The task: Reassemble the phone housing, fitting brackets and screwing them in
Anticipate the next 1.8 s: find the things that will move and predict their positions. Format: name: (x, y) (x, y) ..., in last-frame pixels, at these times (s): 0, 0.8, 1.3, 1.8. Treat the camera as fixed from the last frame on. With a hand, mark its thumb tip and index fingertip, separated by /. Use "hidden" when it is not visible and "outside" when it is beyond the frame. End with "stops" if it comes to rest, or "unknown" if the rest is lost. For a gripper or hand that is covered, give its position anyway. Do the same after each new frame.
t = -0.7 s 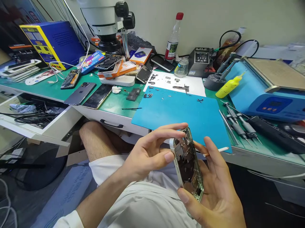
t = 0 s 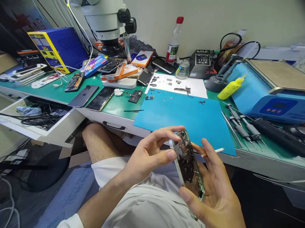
white cotton swab: (214, 151) (214, 152) (211, 150) (205, 150)

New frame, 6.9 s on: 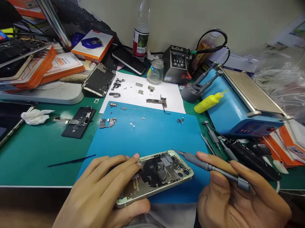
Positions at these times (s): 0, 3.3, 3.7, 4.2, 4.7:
pale green phone housing: (153, 177) (151, 182) (160, 192) (210, 209) hidden
gray precision screwdriver: (212, 168) (277, 172) (242, 154) (231, 157) (231, 157)
left hand: (144, 203)/(139, 166) (141, 196)/(144, 169) (150, 198)/(157, 174) outside/(200, 227) unknown
right hand: (211, 169)/(225, 159) (290, 158)/outside (250, 158)/(250, 142) outside/(193, 160) unknown

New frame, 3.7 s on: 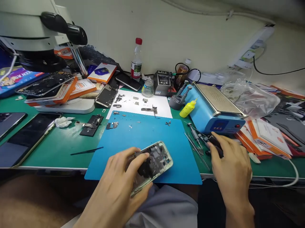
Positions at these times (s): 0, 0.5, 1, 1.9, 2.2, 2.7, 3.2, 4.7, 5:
pale green phone housing: (149, 166) (177, 168) (170, 224) (159, 226) outside outside outside (147, 156) (147, 158)
gray precision screwdriver: (213, 144) (206, 147) stops
left hand: (142, 173)/(146, 153) (164, 198)/(164, 167) (157, 183)/(168, 160) (151, 196)/(157, 181) (148, 198)/(157, 184) (149, 202)/(148, 190) (142, 201)/(151, 190) (126, 170)/(134, 147) (136, 174)/(137, 145)
right hand: (212, 143)/(213, 133) (168, 181)/(172, 146) unknown

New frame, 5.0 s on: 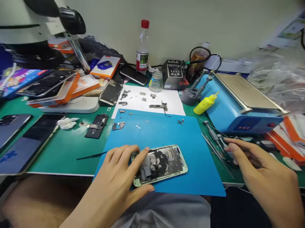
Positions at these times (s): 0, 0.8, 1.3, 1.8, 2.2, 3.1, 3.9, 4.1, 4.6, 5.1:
gray precision screwdriver: (230, 152) (230, 152) (230, 152) (241, 140) (233, 147) (186, 127) (183, 128) (184, 128) (184, 133) (184, 134)
left hand: (147, 182)/(148, 150) (146, 187)/(151, 158) (145, 184)/(149, 156) (150, 184)/(149, 151) (152, 184)/(149, 154) (150, 167)/(149, 143) (141, 153)/(148, 143) (141, 153)/(148, 144) (159, 144)/(162, 139) (160, 147)/(170, 141)
right hand: (230, 145)/(223, 141) (218, 136)/(218, 133) (234, 146)/(236, 147) (243, 143)/(242, 139) (233, 144)/(233, 137) (186, 123)/(189, 115) (185, 126)/(188, 116) (186, 126)/(189, 116) (192, 128)/(189, 119) (192, 127)/(188, 119)

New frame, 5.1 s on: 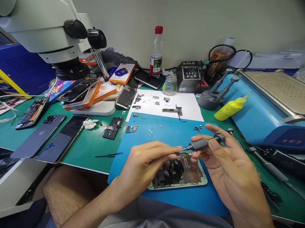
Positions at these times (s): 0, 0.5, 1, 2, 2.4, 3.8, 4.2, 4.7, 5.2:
pale green phone housing: (177, 172) (177, 172) (177, 172) (177, 172) (177, 172) (171, 171) (170, 171) (173, 169) (177, 165)
gray precision screwdriver: (201, 144) (199, 145) (197, 146) (196, 147) (195, 148) (186, 150) (179, 148) (198, 164) (180, 174)
left hand: (173, 156)/(184, 150) (173, 158)/(186, 150) (175, 160)/(185, 154) (176, 164)/(187, 163) (177, 167)/(187, 164) (163, 195)/(157, 158) (162, 194)/(158, 158) (168, 191)/(159, 157) (172, 191)/(159, 161)
right hand: (211, 137)/(206, 127) (207, 137)/(202, 127) (204, 136)/(200, 126) (202, 138)/(197, 126) (201, 139)/(195, 126) (191, 140)/(190, 128) (186, 141)/(183, 129) (194, 166)/(219, 147) (178, 172)/(182, 163)

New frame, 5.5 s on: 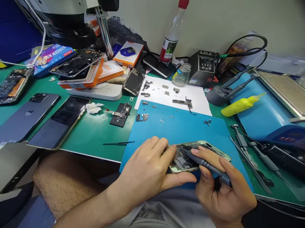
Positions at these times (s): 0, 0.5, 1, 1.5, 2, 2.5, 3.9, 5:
pale green phone housing: (195, 156) (193, 157) (194, 157) (196, 157) (195, 158) (193, 159) (194, 165) (195, 164)
gray precision screwdriver: (206, 165) (199, 163) (198, 165) (195, 163) (200, 164) (200, 164) (209, 150) (206, 151)
left hand: (197, 181)/(175, 152) (196, 180)/(176, 152) (196, 178)/(176, 152) (196, 179)/(178, 152) (195, 181)/(177, 151) (195, 178)/(178, 149) (176, 157)/(179, 146) (182, 157)/(194, 154)
right hand: (196, 163)/(217, 155) (201, 166)/(218, 164) (199, 164)/(212, 164) (201, 165)/(211, 168) (204, 163)/(217, 162) (205, 164)/(215, 161) (222, 146)/(218, 129) (216, 147)/(213, 128)

